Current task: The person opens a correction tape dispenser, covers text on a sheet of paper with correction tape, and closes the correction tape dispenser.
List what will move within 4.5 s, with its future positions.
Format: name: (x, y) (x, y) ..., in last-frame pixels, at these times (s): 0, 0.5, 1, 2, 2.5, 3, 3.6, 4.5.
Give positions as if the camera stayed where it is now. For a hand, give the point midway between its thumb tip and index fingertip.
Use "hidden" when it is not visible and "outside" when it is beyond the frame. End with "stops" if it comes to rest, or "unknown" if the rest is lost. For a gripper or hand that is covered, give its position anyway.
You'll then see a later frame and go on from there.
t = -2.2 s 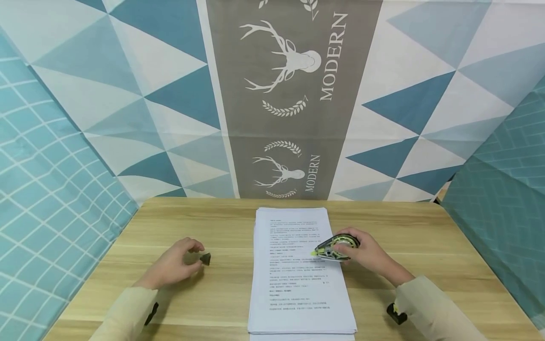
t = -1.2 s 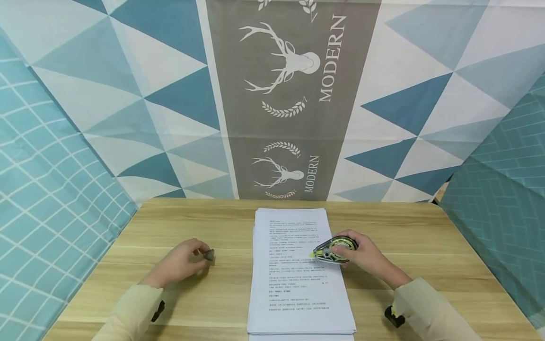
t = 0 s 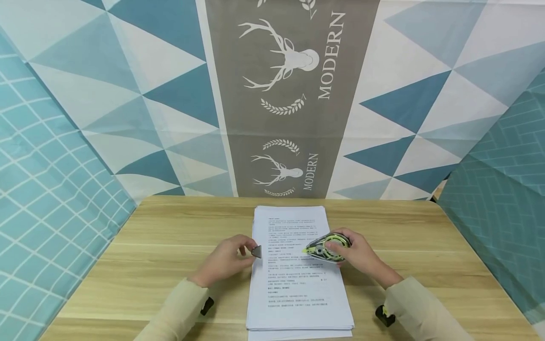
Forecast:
black and green correction tape dispenser: (329, 248) (325, 248) (322, 249) (315, 251) stops
small dark gray dispenser cap: (256, 251) (272, 252) (280, 254) (286, 256) stops
left hand: (249, 257) (265, 258) (274, 258) (280, 260) stops
right hand: (323, 242) (319, 243) (316, 244) (309, 245) stops

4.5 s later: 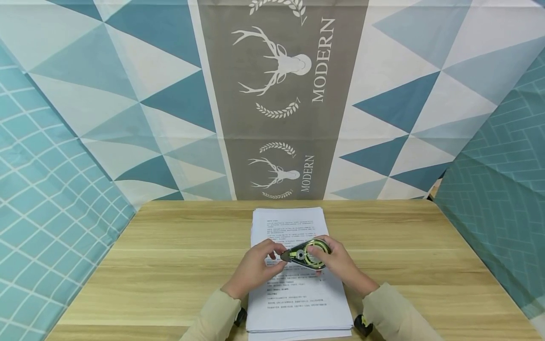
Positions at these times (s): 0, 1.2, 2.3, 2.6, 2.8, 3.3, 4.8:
black and green correction tape dispenser: (309, 254) (331, 250) (358, 235) (360, 235) (362, 235) (364, 236) (364, 241)
small dark gray dispenser cap: (285, 256) (307, 242) (342, 219) (346, 218) (349, 218) (354, 219) (356, 225)
left hand: (282, 262) (260, 281) stops
right hand: (304, 248) (327, 241) (363, 227) (366, 227) (368, 229) (370, 232) (371, 239)

